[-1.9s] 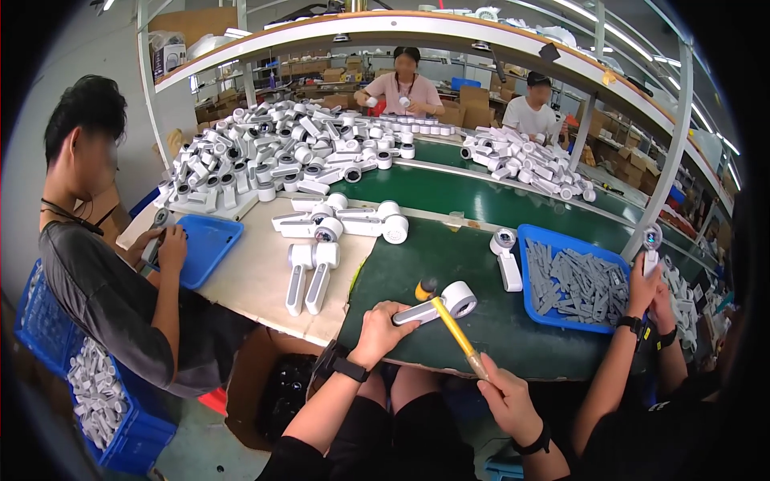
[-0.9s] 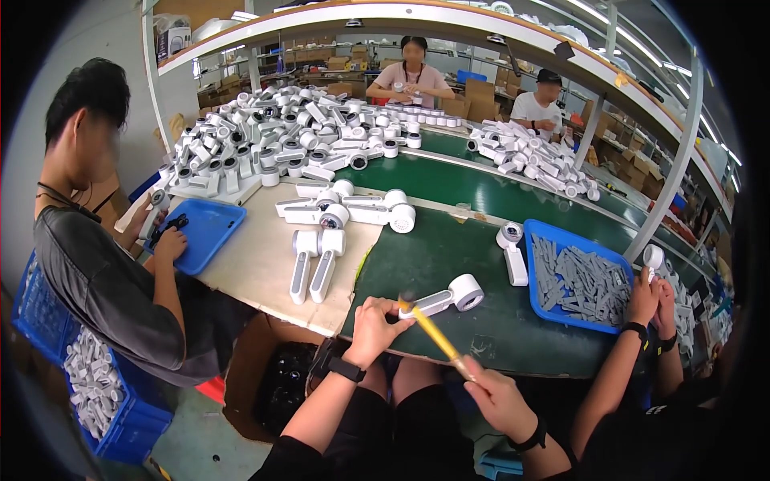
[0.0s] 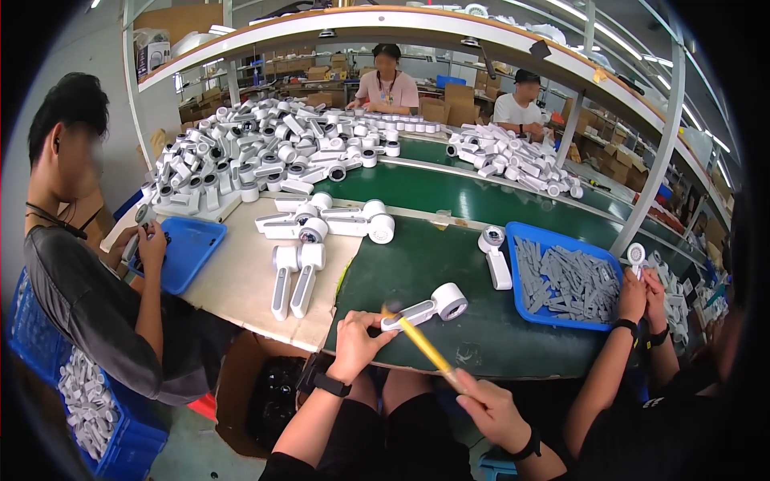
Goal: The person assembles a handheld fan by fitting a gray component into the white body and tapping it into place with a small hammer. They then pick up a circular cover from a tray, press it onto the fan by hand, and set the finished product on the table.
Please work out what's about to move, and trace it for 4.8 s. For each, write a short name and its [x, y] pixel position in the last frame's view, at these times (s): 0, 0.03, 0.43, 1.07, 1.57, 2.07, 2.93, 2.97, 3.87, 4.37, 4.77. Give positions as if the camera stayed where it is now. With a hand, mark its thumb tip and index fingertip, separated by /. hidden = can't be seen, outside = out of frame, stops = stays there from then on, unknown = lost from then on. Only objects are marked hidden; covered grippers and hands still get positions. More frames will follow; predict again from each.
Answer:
yellow-handled mallet: [425, 346] [438, 338] [465, 331] [455, 338] [453, 330] [425, 333] [417, 338] [421, 335] [446, 350] [503, 353] [503, 364]
white handheld fan: [427, 309] [428, 308] [432, 309] [428, 304] [408, 295] [401, 296] [404, 298] [404, 297] [304, 267] stops
white handheld fan: hidden hidden hidden hidden hidden hidden hidden hidden [505, 270] [478, 286] [466, 287]
left hand: [390, 334]/[382, 321] [391, 333]/[384, 320] [393, 334]/[386, 320] [378, 315]/[385, 302] [384, 323]/[378, 313] [385, 324]/[377, 314] [387, 326]/[376, 315] [387, 327]/[376, 315] [294, 276]/[293, 260] [479, 315]/[481, 293] [452, 325]/[462, 304]
right hand: [459, 402]/[456, 373] [465, 397]/[465, 368] [484, 383]/[487, 354] [474, 398]/[481, 365] [480, 392]/[486, 359] [459, 385]/[456, 355] [453, 389]/[451, 358] [456, 388]/[453, 357] [466, 408]/[471, 376] [494, 414]/[503, 386] [499, 420]/[508, 391]

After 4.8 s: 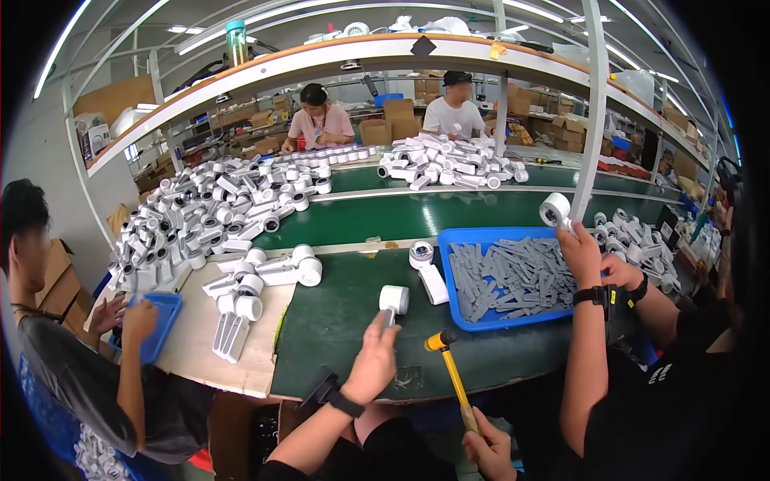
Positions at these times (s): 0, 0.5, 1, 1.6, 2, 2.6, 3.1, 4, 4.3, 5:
yellow-handled mallet: [455, 379] [382, 360] [390, 353] [376, 359] [357, 377] [363, 375] [348, 392] [402, 353] [401, 356] [357, 367]
white handheld fan: [390, 313] [356, 343] [356, 343] [358, 343] [359, 344] [362, 344] [361, 343] [363, 343] [352, 341] [339, 344]
left hand: [393, 350]/[396, 328] [338, 369]/[327, 358] [342, 368]/[332, 361] [343, 368]/[333, 359] [343, 370]/[332, 363] [344, 372]/[333, 365] [342, 369]/[331, 359] [342, 369]/[333, 358] [336, 357]/[331, 341] [323, 370]/[315, 361]
right hand: [463, 435]/[467, 405] [423, 412]/[419, 382] [428, 414]/[421, 383] [419, 416]/[411, 385] [409, 423]/[396, 394] [409, 425]/[399, 395] [400, 435]/[388, 406] [432, 408]/[430, 377] [437, 412]/[435, 383] [405, 412]/[393, 384]

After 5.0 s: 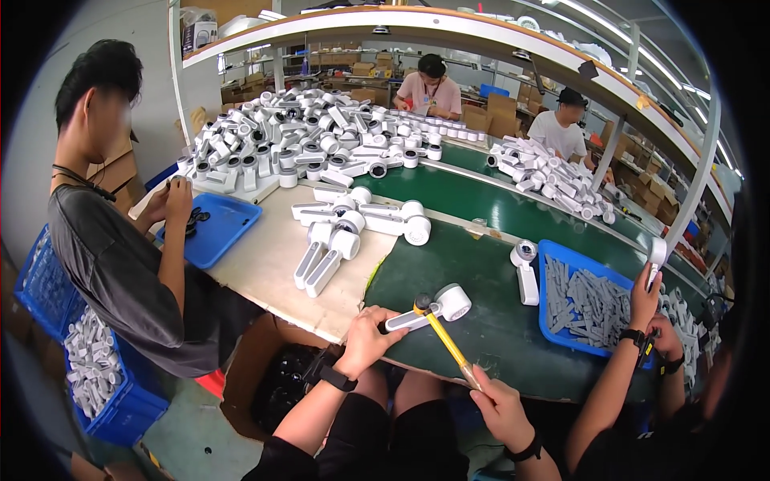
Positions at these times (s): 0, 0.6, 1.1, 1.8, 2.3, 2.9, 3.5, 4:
yellow-handled mallet: [448, 342] [433, 345] [464, 335] [476, 351] [499, 375] [519, 385] [472, 370] [458, 334]
white handheld fan: [430, 313] [433, 312] [429, 313] [351, 275] [341, 273] stops
white handheld fan: [526, 271] [526, 271] [526, 271] [526, 271] [526, 271] [519, 272] [452, 297] [434, 309]
left hand: [403, 333]/[397, 321] [404, 334]/[396, 322] [404, 332]/[399, 318] [337, 296]/[332, 282] [497, 300]/[501, 285] [498, 297]/[510, 282] [423, 318]/[423, 293] [407, 327]/[400, 313]
right hand: [475, 398]/[476, 368] [460, 404]/[461, 374] [482, 394]/[488, 365] [482, 417]/[491, 391] [500, 434]/[512, 410] [513, 438]/[527, 414] [480, 432]/[490, 404] [481, 392]/[484, 362]

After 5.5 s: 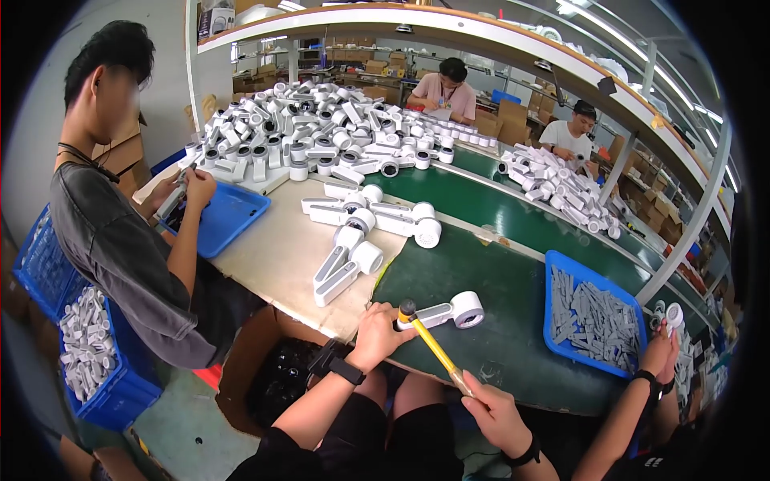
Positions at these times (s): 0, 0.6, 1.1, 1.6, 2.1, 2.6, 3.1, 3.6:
yellow-handled mallet: [434, 346] [476, 328] [478, 335] [459, 346] [474, 315] [455, 335] [444, 336] [467, 326]
white handheld fan: [444, 313] [444, 311] [445, 313] [420, 308] [422, 308] [423, 308] [422, 310] [418, 312]
left hand: [414, 331]/[406, 315] [418, 329]/[411, 315] [421, 328]/[418, 309] [401, 330]/[388, 315] [401, 327]/[394, 315] [401, 328]/[395, 316] [402, 330]/[391, 321] [401, 333]/[390, 323]
right hand: [466, 401]/[466, 370] [488, 392]/[493, 363] [492, 394]/[496, 364] [479, 409]/[482, 376] [484, 390]/[492, 356] [478, 397]/[483, 365] [473, 390]/[477, 355] [480, 396]/[487, 363]

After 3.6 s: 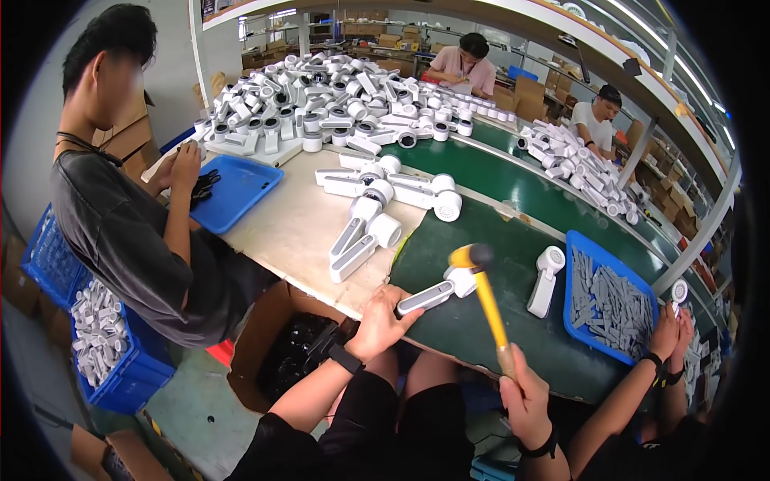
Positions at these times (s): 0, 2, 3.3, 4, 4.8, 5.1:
yellow-handled mallet: [490, 308] [500, 336] [509, 343] [505, 328] [503, 335] [486, 331]
white handheld fan: [439, 291] [378, 241] [369, 231] stops
white handheld fan: [546, 280] [546, 280] [503, 303] [492, 299] stops
left hand: [420, 313]/[408, 301] [367, 259]/[363, 251] [454, 310]/[451, 293] [451, 314]/[446, 298] [455, 314]/[449, 299] [454, 314]/[452, 299]
right hand: [499, 382]/[508, 348] [504, 405]/[517, 374] [512, 407]/[522, 379] [518, 389]/[527, 359] [521, 389]/[532, 359] [505, 390]/[512, 359]

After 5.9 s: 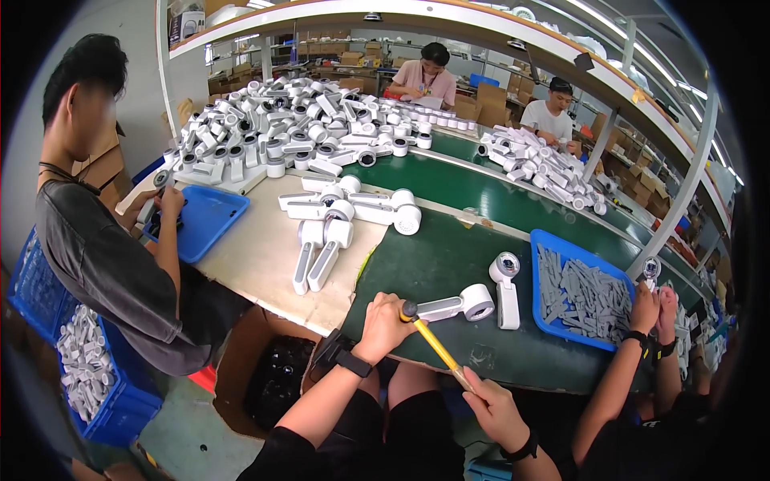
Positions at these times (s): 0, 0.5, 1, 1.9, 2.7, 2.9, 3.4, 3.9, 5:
yellow-handled mallet: [436, 345] [468, 335] [494, 322] [444, 322] [453, 323] [447, 321] [403, 345] [461, 349] [517, 362]
white handheld fan: [454, 307] [451, 308] [449, 308] [413, 299] [412, 298] [414, 297] [416, 295] [344, 257] [339, 257]
white handheld fan: [507, 290] [507, 290] [507, 290] [507, 290] [507, 290] [507, 290] [507, 290] [507, 290] [479, 290]
left hand: [420, 326]/[411, 311] [421, 325]/[414, 309] [421, 321]/[416, 304] [390, 318]/[380, 306] [391, 318]/[380, 306] [390, 318]/[380, 305] [386, 318]/[374, 304] [328, 284]/[314, 273] [461, 319]/[450, 292]
right hand: [469, 397]/[470, 368] [489, 390]/[494, 362] [503, 387]/[510, 357] [469, 379]/[470, 349] [471, 379]/[475, 349] [472, 375]/[477, 344] [436, 395]/[437, 366] [475, 407]/[484, 378] [510, 416]/[523, 392]

